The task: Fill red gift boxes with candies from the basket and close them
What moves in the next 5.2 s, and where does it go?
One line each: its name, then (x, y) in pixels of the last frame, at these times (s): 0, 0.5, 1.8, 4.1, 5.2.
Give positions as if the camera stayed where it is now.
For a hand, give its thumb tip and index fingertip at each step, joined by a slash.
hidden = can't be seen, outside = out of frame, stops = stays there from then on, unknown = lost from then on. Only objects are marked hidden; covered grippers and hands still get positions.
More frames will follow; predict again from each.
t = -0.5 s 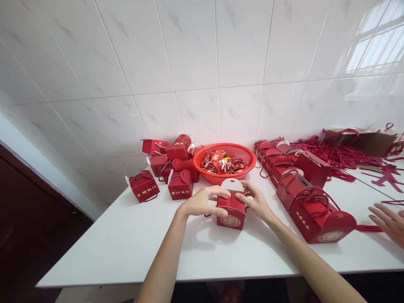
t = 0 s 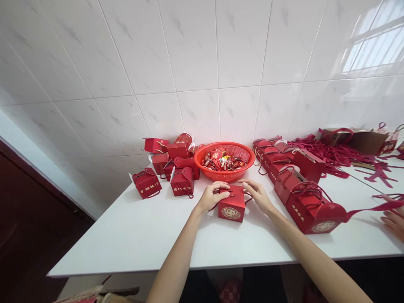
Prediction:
red gift box with rope handles: (232, 204) (230, 198) (231, 195) (333, 192) (336, 190)
left hand: (229, 194)/(230, 189) (223, 187)/(224, 184) (224, 167)/(224, 163) (308, 235)/(282, 186) unknown
right hand: (243, 183)/(237, 183) (244, 185)/(245, 192) (239, 175)/(237, 174) (322, 163)/(328, 174) (260, 228)/(257, 229)

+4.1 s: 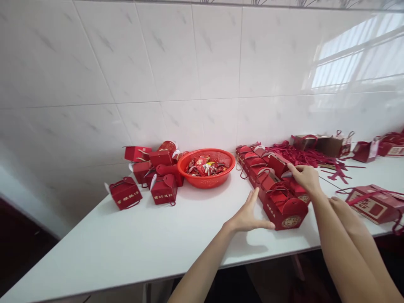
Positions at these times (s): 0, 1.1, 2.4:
red gift box with rope handles: (164, 189) hidden (178, 187)
right hand: (288, 165)/(292, 175) (232, 228)/(230, 230) (188, 187)/(183, 185)

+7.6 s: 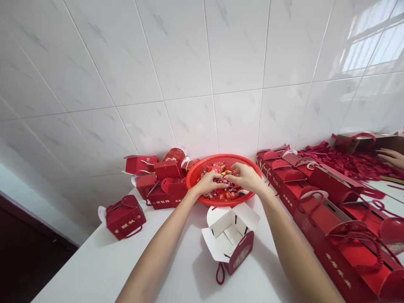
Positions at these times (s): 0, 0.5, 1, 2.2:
left hand: (229, 186)/(219, 187) (224, 196)/(225, 189) (220, 204)/(228, 200) (218, 202)/(222, 201)
right hand: (227, 175)/(231, 173) (229, 179)/(235, 182) (230, 185)/(233, 188) (228, 184)/(230, 187)

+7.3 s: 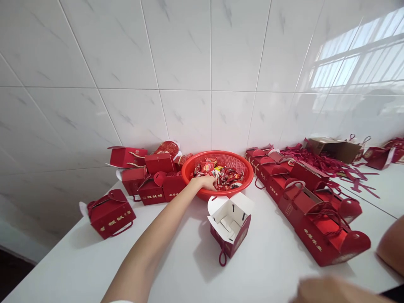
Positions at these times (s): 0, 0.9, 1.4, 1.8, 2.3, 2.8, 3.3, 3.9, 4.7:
handful of red wrapped candies: hidden (225, 171) (232, 165) stops
left hand: (215, 193)/(215, 191) (218, 174)/(220, 169) (218, 194)/(228, 188) (220, 195)/(228, 194) (222, 179)/(221, 171) (221, 171)/(222, 166) (217, 165)/(220, 164) (221, 171)/(218, 162) (216, 166)/(219, 168)

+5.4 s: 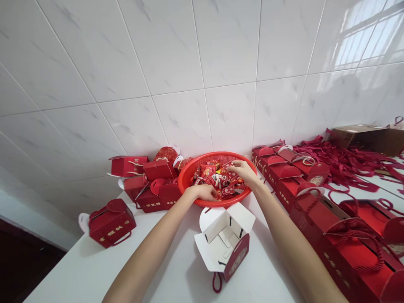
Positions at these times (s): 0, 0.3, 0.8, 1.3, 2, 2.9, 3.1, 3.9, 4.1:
handful of red wrapped candies: (227, 168) (227, 169) (228, 169) (224, 171) (222, 174) (239, 163) stops
left hand: (215, 204)/(214, 203) (220, 208)/(222, 207) (216, 180)/(219, 168) (221, 176)/(219, 170) (223, 179)/(222, 171) (237, 188)/(241, 184) (229, 187)/(234, 182) unknown
right hand: (225, 168)/(230, 170) (225, 168)/(230, 169) (227, 168)/(230, 169) (222, 173)/(225, 173) (220, 175)/(219, 174) (238, 154)/(242, 159) (237, 155)/(241, 159) stops

